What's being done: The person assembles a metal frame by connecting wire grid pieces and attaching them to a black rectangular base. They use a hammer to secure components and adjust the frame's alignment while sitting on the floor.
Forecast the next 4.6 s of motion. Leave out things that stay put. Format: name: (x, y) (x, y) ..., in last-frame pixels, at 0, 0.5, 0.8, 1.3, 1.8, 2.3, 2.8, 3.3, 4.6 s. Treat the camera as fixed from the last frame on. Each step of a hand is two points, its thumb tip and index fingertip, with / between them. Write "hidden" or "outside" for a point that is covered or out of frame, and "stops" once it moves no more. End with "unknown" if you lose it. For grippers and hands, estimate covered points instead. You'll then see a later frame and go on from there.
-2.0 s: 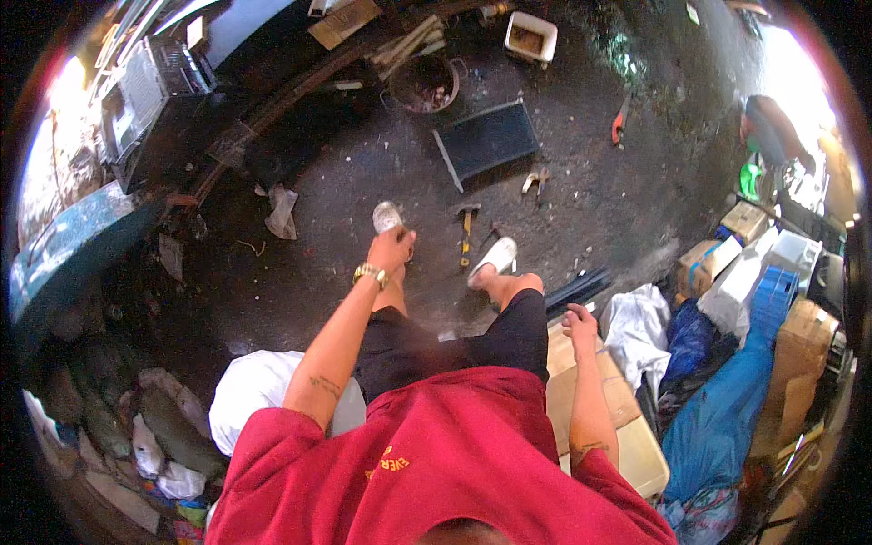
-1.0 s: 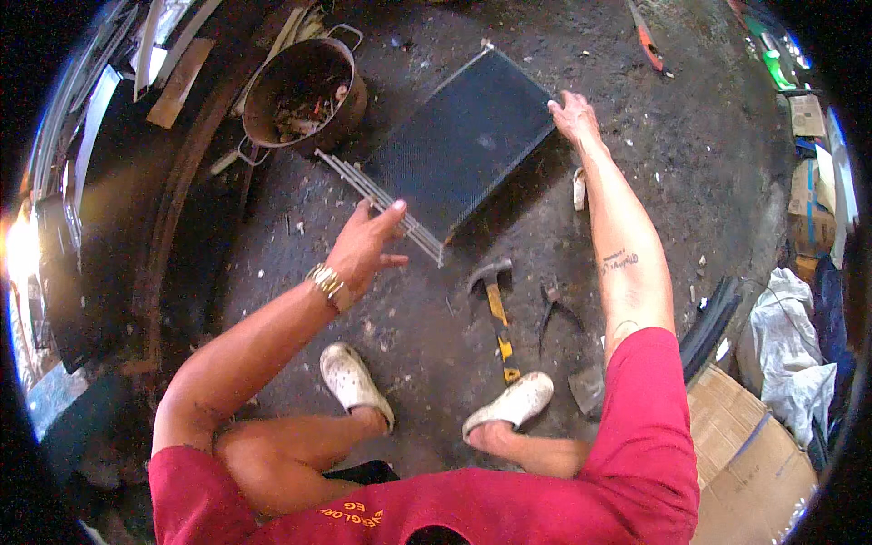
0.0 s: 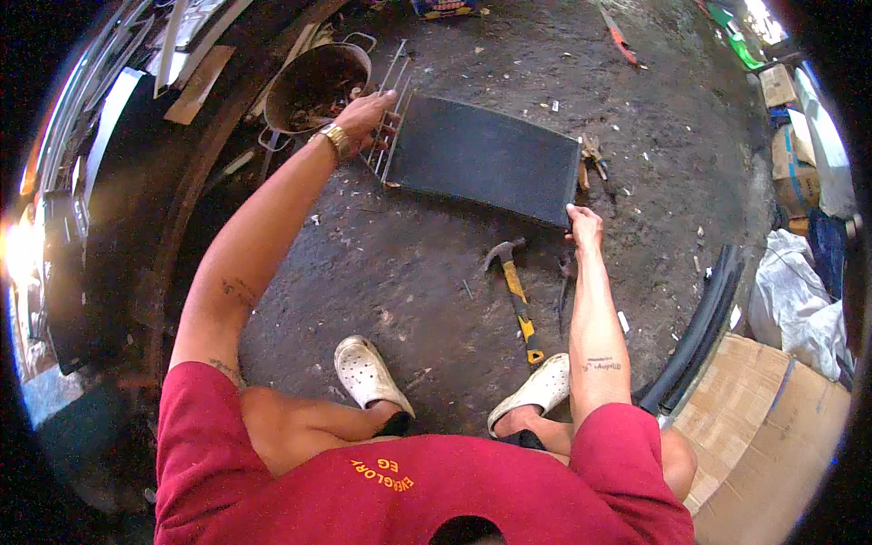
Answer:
black mesh frame with attached wire grid: (482, 158) (479, 157) (479, 156) (482, 152) (483, 151) (478, 155) (481, 154) (505, 156) (446, 159)
left hand: (395, 92)/(395, 105) (394, 92)/(392, 103) (398, 94)/(394, 103) (380, 84)/(390, 100) (372, 102)/(386, 105) (378, 107)/(394, 112) (381, 99)/(394, 110) (273, 214)/(254, 204) (301, 243)/(298, 219)
right hand: (567, 203)/(569, 207) (565, 203)/(565, 207) (565, 202)/(566, 205) (574, 194)/(577, 192) (564, 197)/(566, 194) (571, 192)/(573, 188) (577, 191)/(576, 189) (607, 199)/(607, 199) (527, 108)/(515, 90)

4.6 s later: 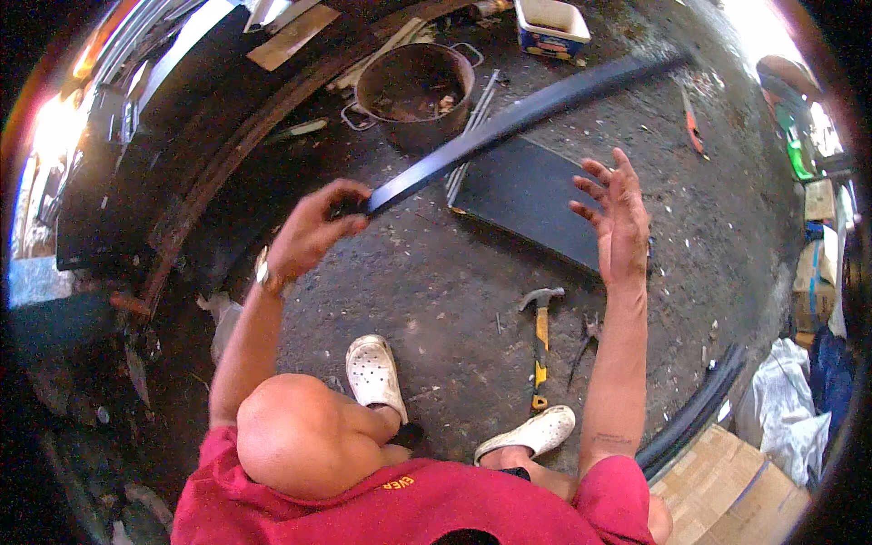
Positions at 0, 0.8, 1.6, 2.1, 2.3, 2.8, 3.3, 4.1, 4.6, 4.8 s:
black mesh frame with attached wire grid: (531, 198) (554, 201) stops
long black strip: (511, 123) (574, 246) (496, 266) (468, 279) (454, 278) (420, 285) stops
left hand: (364, 230)/(366, 205) (447, 132)/(449, 134) (445, 124)/(453, 142) (464, 142)/(470, 147) (486, 143)/(486, 151) (482, 148)/(480, 150) (469, 144)/(469, 144) (466, 142)/(470, 140) (459, 138)/(466, 145) (459, 137)/(468, 141)
right hand: (620, 178)/(609, 156) (622, 248)/(613, 244) (515, 250)/(514, 254) (487, 262)/(480, 266) (484, 261)/(475, 265) (471, 263)/(462, 278) (611, 255)/(625, 256) (600, 258)/(617, 260) stops

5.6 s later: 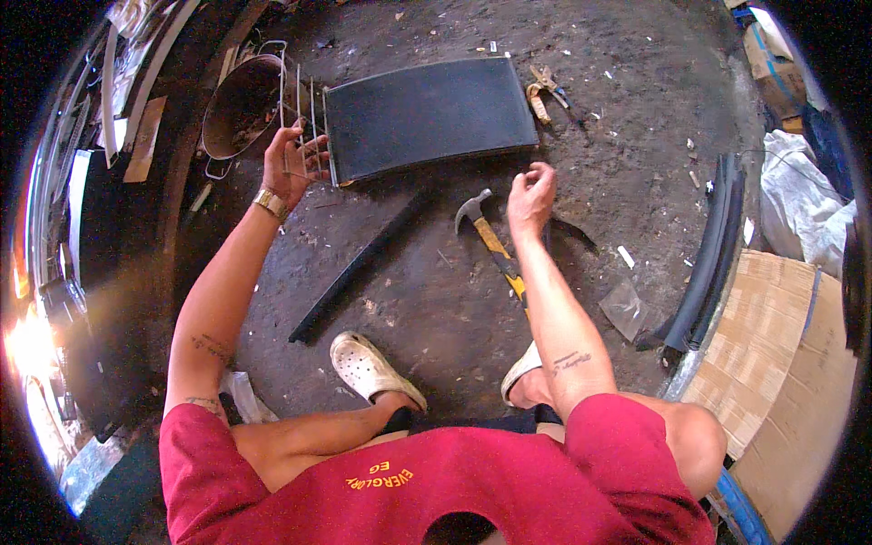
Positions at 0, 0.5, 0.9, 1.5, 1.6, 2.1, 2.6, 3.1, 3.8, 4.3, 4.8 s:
black mesh frame with attached wire grid: (429, 117) (411, 125) stops
left hand: (294, 127)/(308, 121) (273, 140)/(291, 133) (290, 127)/(308, 124) (278, 106)/(298, 105) (280, 106)/(298, 105) (290, 109)/(304, 105) (286, 103)/(302, 102) (291, 102)/(305, 103) (297, 103)/(313, 105) (278, 102)/(293, 103) (350, 284)/(342, 270)
right hand: (520, 174)/(534, 164) (521, 167)/(532, 155) (544, 159)/(553, 147) (527, 145)/(535, 136) (528, 145)/(535, 136) (528, 145)/(533, 138) (531, 142)/(533, 133) (529, 142)/(534, 135) (526, 145)/(532, 136) (529, 141)/(534, 134) (539, 135)/(546, 131)

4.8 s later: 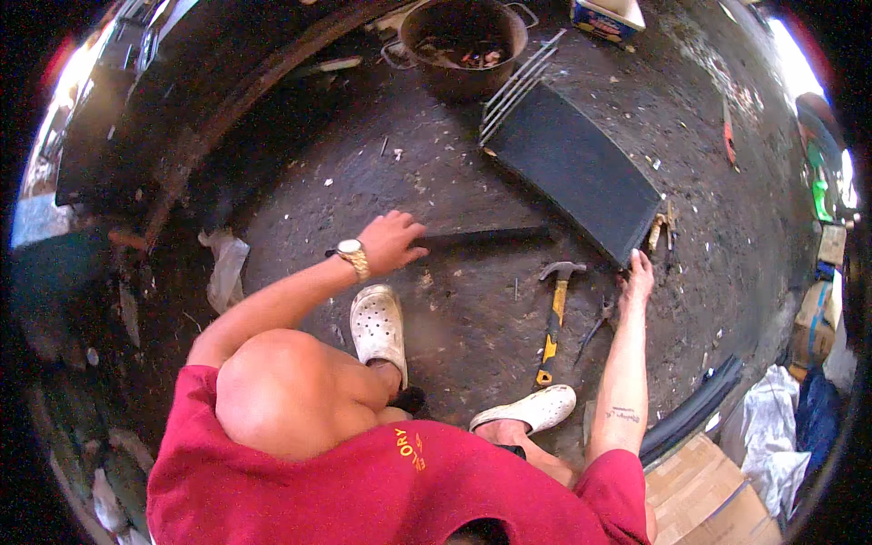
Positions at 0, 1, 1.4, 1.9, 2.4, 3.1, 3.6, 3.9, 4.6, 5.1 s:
black mesh frame with attached wire grid: (578, 169) (578, 173) (578, 173) (584, 176) (594, 186) (612, 213) (645, 235) (648, 241) (635, 271) (615, 276)
long black strip: (443, 240) (303, 222) stops
left hand: (420, 247)/(420, 229) (370, 235)/(364, 230) (410, 187)/(410, 178) (493, 81)/(478, 73) (566, 135)/(594, 106) (696, 165)/(662, 135) (608, 14)/(590, 62) (540, 39)/(537, 75) (536, 135)/(528, 169) (536, 156)/(525, 184)
right hand: (634, 250)/(637, 249) (676, 259)/(681, 245) (665, 296)/(669, 282) (615, 285)/(620, 265) (643, 269)/(634, 267) (673, 273)/(668, 268) (748, 268)/(742, 265) (810, 294)/(814, 267) (583, 487)/(590, 444) (562, 496)/(561, 472)

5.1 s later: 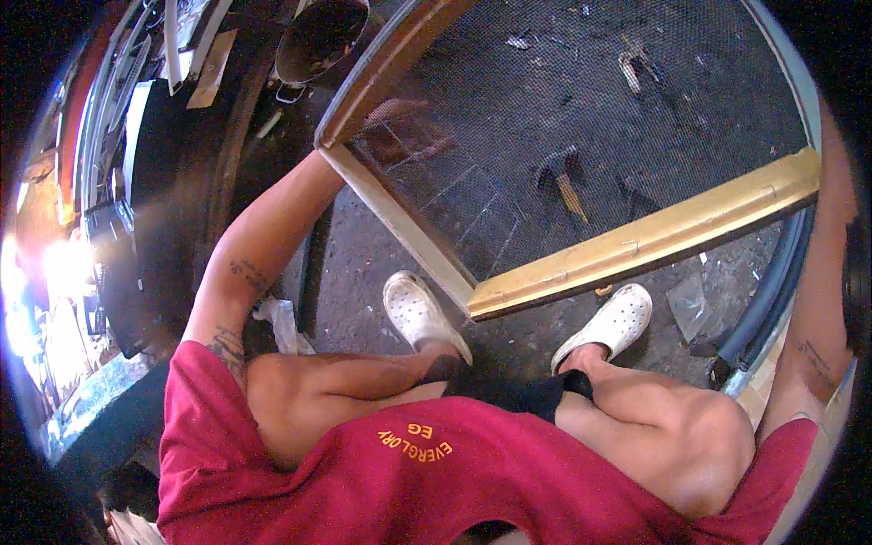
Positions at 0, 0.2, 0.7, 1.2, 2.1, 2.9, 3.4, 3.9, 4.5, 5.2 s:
black mesh frame with attached wire grid: (572, 136) (569, 140) (590, 96) (512, 84) (536, 80) (526, 65) (541, 62) (466, 64) (487, 34) (434, 36)
left hand: (429, 82)/(450, 111) (432, 84)/(452, 111) (393, 70)/(424, 91) (410, 51)/(415, 69) (405, 41)/(425, 47) (472, 122)/(451, 12) (461, 105)/(456, 26) (376, 69)/(390, 7) outside outside

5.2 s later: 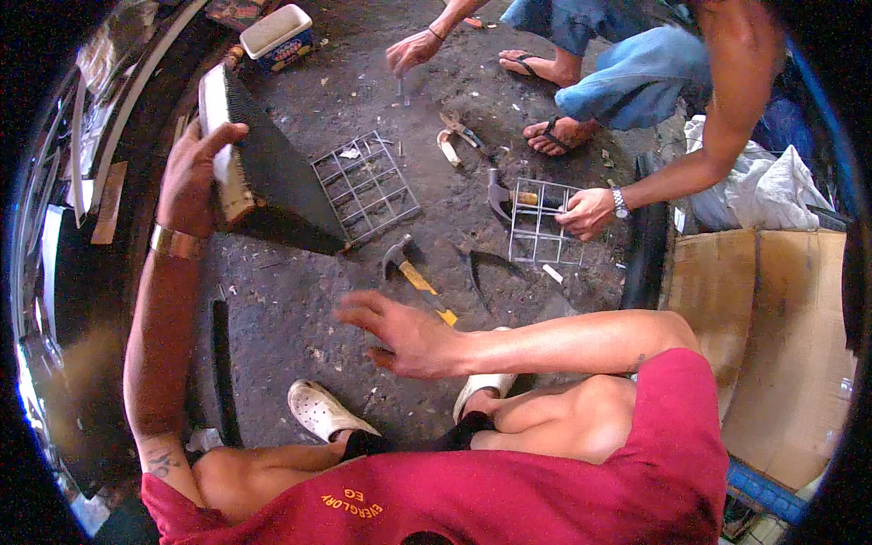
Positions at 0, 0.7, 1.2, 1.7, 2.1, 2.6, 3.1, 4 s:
black mesh frame with attached wire grid: (272, 184) (251, 150) (236, 157) (200, 178) stops
left hand: (241, 121)/(239, 112) (216, 112)/(207, 80) (189, 102)/(190, 88) (280, 444)/(315, 413) (365, 535)/(372, 520) (391, 541)/(386, 519) (390, 525)/(403, 513) (344, 429)/(335, 420)
right hand: (371, 351)/(340, 309) (413, 327)/(397, 310) (447, 320)/(438, 306) (426, 307)/(418, 294) (430, 306)/(421, 294) (437, 305)/(426, 290) (438, 301)/(427, 288) (445, 297)/(433, 285)

